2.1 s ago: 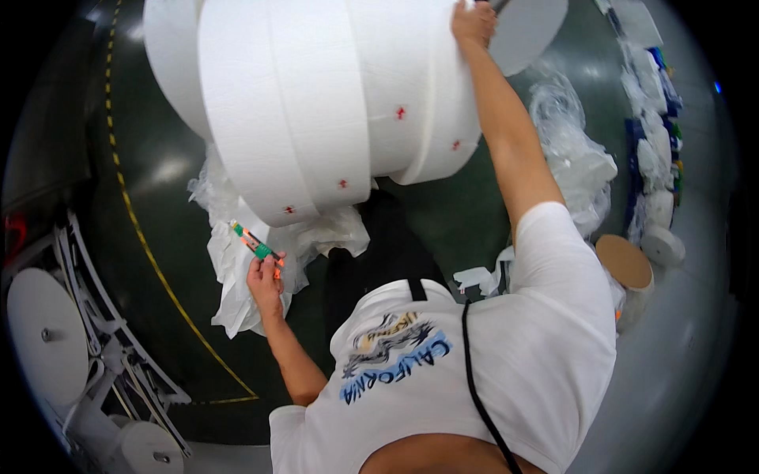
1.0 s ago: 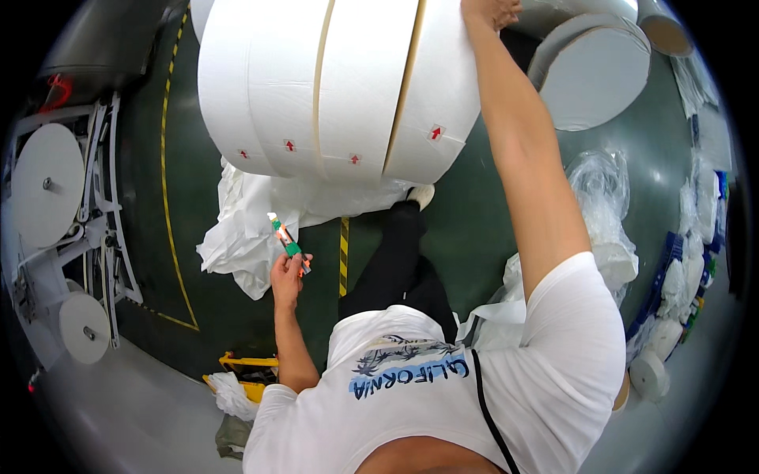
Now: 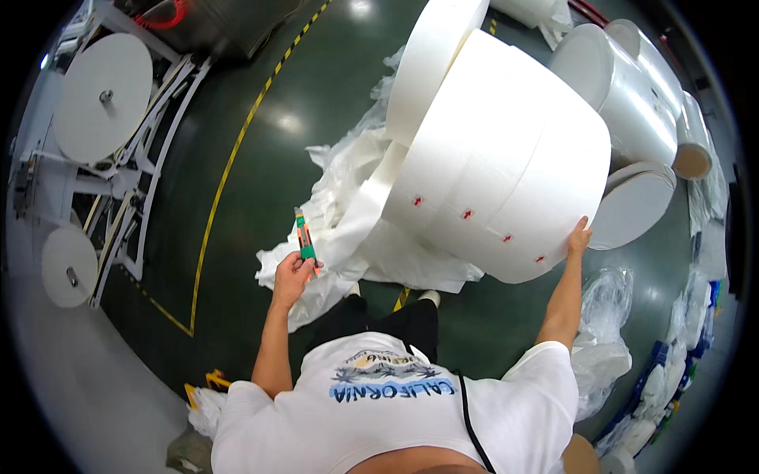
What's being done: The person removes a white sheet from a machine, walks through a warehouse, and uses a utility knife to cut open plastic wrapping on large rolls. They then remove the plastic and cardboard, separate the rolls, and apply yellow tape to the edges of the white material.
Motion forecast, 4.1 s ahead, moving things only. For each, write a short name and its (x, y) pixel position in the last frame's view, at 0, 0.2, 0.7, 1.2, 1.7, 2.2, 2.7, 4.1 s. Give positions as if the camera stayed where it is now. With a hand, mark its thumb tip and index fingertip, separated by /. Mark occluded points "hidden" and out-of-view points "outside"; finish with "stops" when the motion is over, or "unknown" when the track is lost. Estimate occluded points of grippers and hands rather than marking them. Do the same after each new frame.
green and orange utility knife: (306, 242) (279, 211) (333, 139) (371, 187) (308, 220) (205, 373) (220, 428) (215, 421)
wide white roll with red arrows: (498, 160) (501, 161) (513, 176) stops
left hand: (312, 259)/(314, 257) (286, 230)/(289, 228) (329, 160)/(334, 159) (331, 184)/(327, 187) (286, 159)/(295, 162) (206, 375)/(205, 376) (225, 414)/(227, 411) (174, 354)/(175, 352)
right hand: (585, 214)/(590, 228) (584, 211)/(594, 230) (545, 186)/(558, 189) (353, 174)/(352, 176) (292, 216)/(303, 222) (204, 372)/(207, 369) (215, 423)/(217, 417) (211, 420)/(216, 419)

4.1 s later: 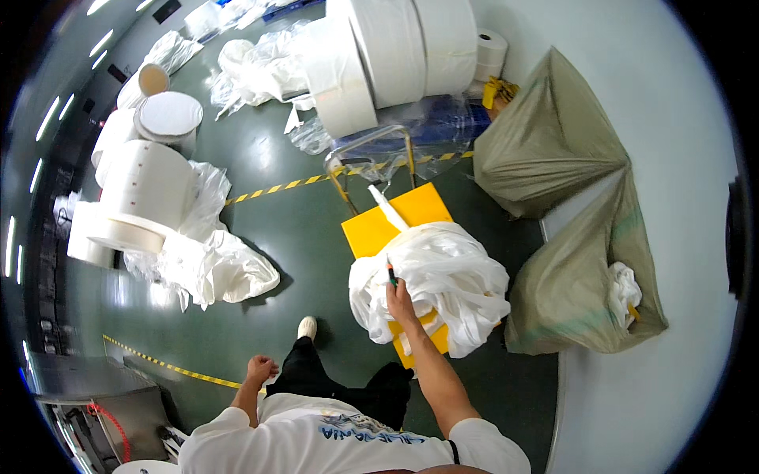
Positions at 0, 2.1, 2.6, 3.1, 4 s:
left hand: (272, 358)/(274, 359) (229, 48)/(230, 50) (232, 67)/(231, 70) (235, 28)/(236, 29) (272, 11)/(272, 13)
right hand: (391, 283)/(396, 279) (302, 78)/(304, 79) (305, 15)/(306, 17) (309, 30)/(307, 30) outside

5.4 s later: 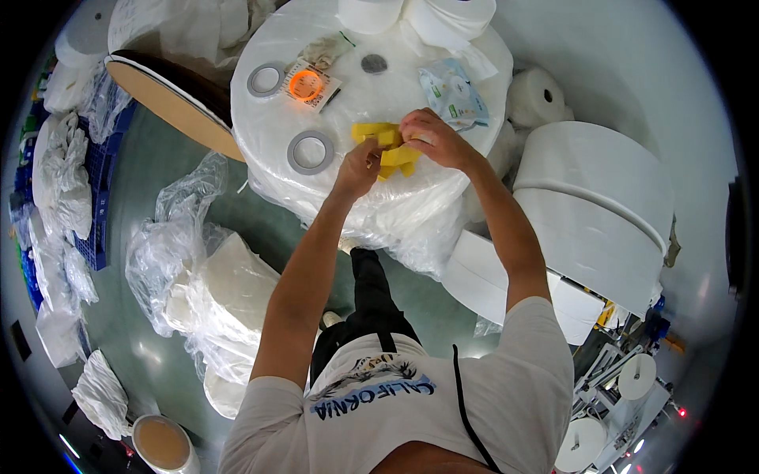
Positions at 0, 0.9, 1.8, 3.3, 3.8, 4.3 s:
single yellow tape strip: (401, 155) (288, 243) outside (515, 467) (503, 466) outside
bunch of yellow and black tape strips: (384, 140) (288, 262) (454, 462) (512, 470) outside outside
left hand: (383, 160)/(384, 145) (307, 276)/(279, 246) (457, 464)/(453, 462) (519, 469)/(516, 469) outside outside
right hand: (411, 143)/(413, 138) (295, 253)/(296, 250) outside (519, 469)/(517, 468) (510, 468)/(508, 467) outside

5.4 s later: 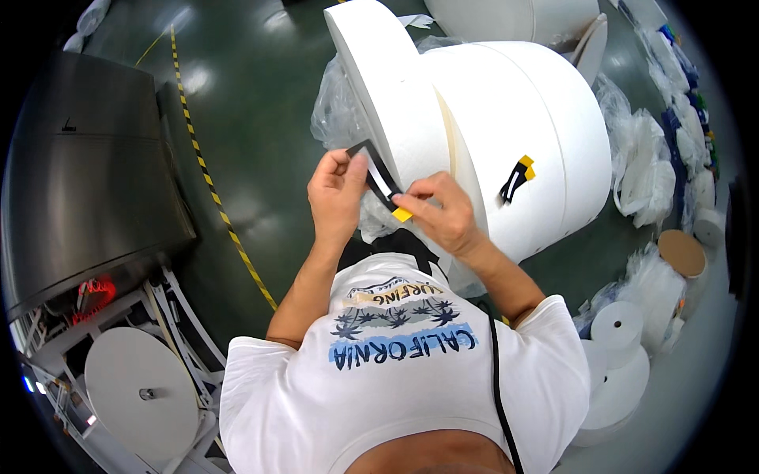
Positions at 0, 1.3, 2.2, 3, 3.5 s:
single yellow tape strip: (379, 179) (423, 176) (413, 181) (412, 127) (410, 121)
left hand: (360, 157)/(363, 156) (433, 170)/(423, 145) (419, 175)/(411, 152) (386, 127)/(388, 130) (388, 127)/(386, 132)
right hand: (408, 209)/(401, 198) (436, 155)/(440, 153) (442, 152)/(432, 142) (435, 119)/(437, 111) (432, 114)/(438, 106)

